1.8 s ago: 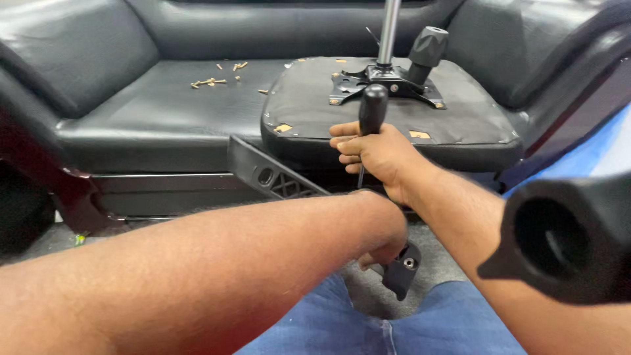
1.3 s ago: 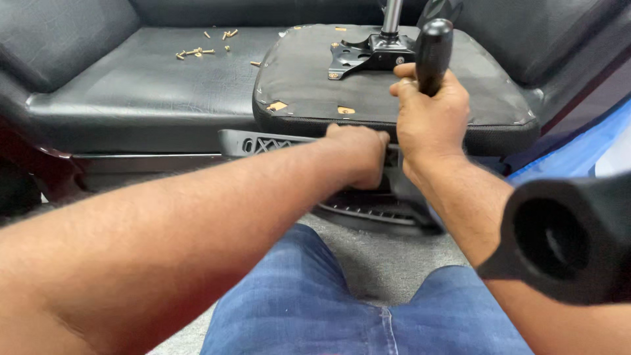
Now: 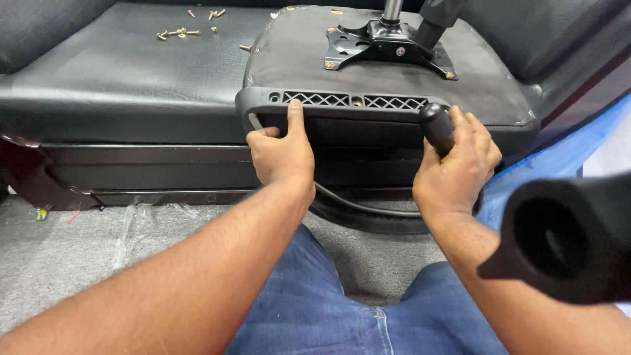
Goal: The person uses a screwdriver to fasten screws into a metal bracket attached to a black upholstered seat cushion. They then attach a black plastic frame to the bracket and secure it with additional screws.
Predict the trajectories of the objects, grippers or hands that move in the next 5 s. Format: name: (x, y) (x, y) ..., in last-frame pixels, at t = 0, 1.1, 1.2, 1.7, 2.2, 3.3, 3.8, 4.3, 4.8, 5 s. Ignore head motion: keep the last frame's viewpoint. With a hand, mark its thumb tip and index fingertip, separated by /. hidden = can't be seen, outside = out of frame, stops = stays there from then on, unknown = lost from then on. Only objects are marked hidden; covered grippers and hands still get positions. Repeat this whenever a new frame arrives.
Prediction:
black-handled screwdriver: (439, 131) (399, 138) (395, 139) (351, 117) (274, 107) (229, 81) (198, 53) (199, 20) (202, 32) (201, 31)
black plastic armrest frame: (360, 148) (357, 149) (359, 151) (358, 144) (374, 147) (366, 154) (359, 149) stops
left hand: (297, 105)/(276, 134) (294, 102)/(294, 133) (297, 104)/(296, 133) (319, 110)/(321, 134) (268, 114)/(270, 111) (214, 92)/(211, 82) (203, 66)/(197, 64) (216, 45)/(212, 43) (218, 41)/(214, 41) (217, 38)/(212, 38)
right hand: (426, 142)/(453, 109) (394, 153)/(415, 110) (391, 152)/(408, 111) (339, 129)/(354, 128) (279, 133)/(285, 113) (241, 98)/(241, 72) (213, 62)/(207, 44) (215, 36)/(217, 20) (217, 46)/(220, 31) (217, 47)/(219, 29)

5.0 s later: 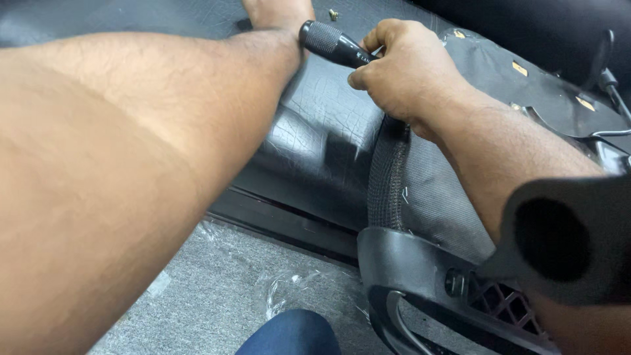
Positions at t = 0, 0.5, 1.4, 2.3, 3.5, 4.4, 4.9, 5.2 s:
black-handled screwdriver: (340, 47) (362, 62) outside (617, 245) (602, 251) (571, 206) (506, 182) (497, 186)
black plastic armrest frame: (468, 301) (468, 301) (468, 301) (468, 301) (467, 297) (474, 294) stops
brass screw: hidden hidden (616, 149) (547, 215) (537, 216) (501, 199) (450, 206) (447, 211)
left hand: (341, 45)/(332, 39) (291, 11)/(287, 4) outside/(625, 123) (454, 240)/(452, 218) (439, 222)/(408, 175) (447, 261)/(439, 194) (440, 249)/(442, 190) (446, 254)/(443, 189)
right hand: (353, 84)/(365, 53) (377, 102)/(386, 70) outside (569, 246)/(558, 224) (560, 250)/(551, 231) (519, 209)/(523, 196) (464, 214)/(471, 196) (462, 219)/(473, 204)

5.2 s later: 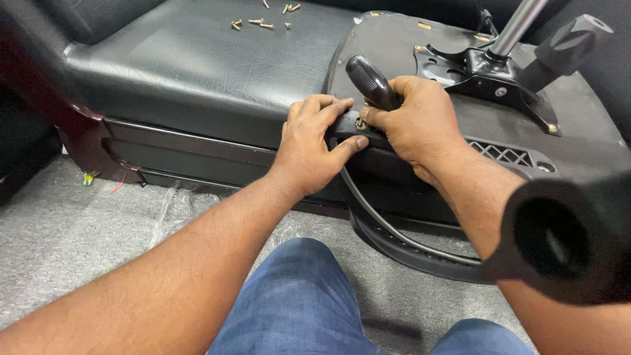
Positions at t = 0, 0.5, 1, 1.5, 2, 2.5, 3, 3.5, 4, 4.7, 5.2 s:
black-handled screwdriver: (377, 87) (367, 101) (362, 103) (371, 86) (377, 98) (369, 105) (364, 116) (389, 66) (375, 78) (375, 76) (369, 78)
brass screw: (363, 120) hidden hidden hidden hidden hidden hidden (367, 102) (364, 114) (361, 117) (357, 117)
left hand: (363, 145)/(349, 102) (364, 144)/(343, 102) (364, 142)/(346, 109) (365, 141)/(353, 97) (361, 118)/(349, 84) (350, 127)/(349, 93) (350, 139)/(345, 106) (355, 136)/(347, 103) (354, 139)/(345, 107) (351, 140)/(336, 105) (352, 140)/(337, 110)
right hand: (363, 115)/(371, 106) (363, 122)/(378, 103) (363, 124)/(377, 111) (369, 125)/(369, 114) (387, 133)/(377, 97) (379, 138)/(372, 103) (377, 147)/(372, 113) (369, 103)/(374, 102) (362, 111)/(366, 112) stops

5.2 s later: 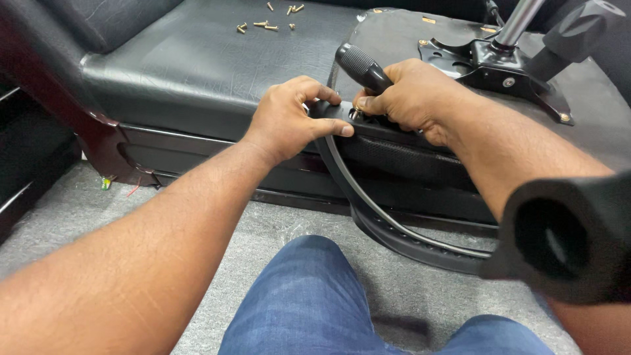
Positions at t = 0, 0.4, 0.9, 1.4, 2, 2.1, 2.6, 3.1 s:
black-handled screwdriver: (366, 71) (367, 73) (360, 79) (363, 83) (388, 35) (387, 21) (387, 24) outside
left hand: (349, 133)/(335, 104) (351, 133)/(337, 105) (348, 140)/(333, 111) (358, 127)/(345, 113) (358, 116)/(353, 109) (359, 115)/(354, 108) (354, 118)/(350, 111) (356, 122)/(350, 112)
right hand: (358, 104)/(361, 105) (358, 107)/(361, 107) (357, 117)/(362, 106) (354, 118)/(369, 104) (393, 10)/(385, 9) outside outside (364, 11)/outside

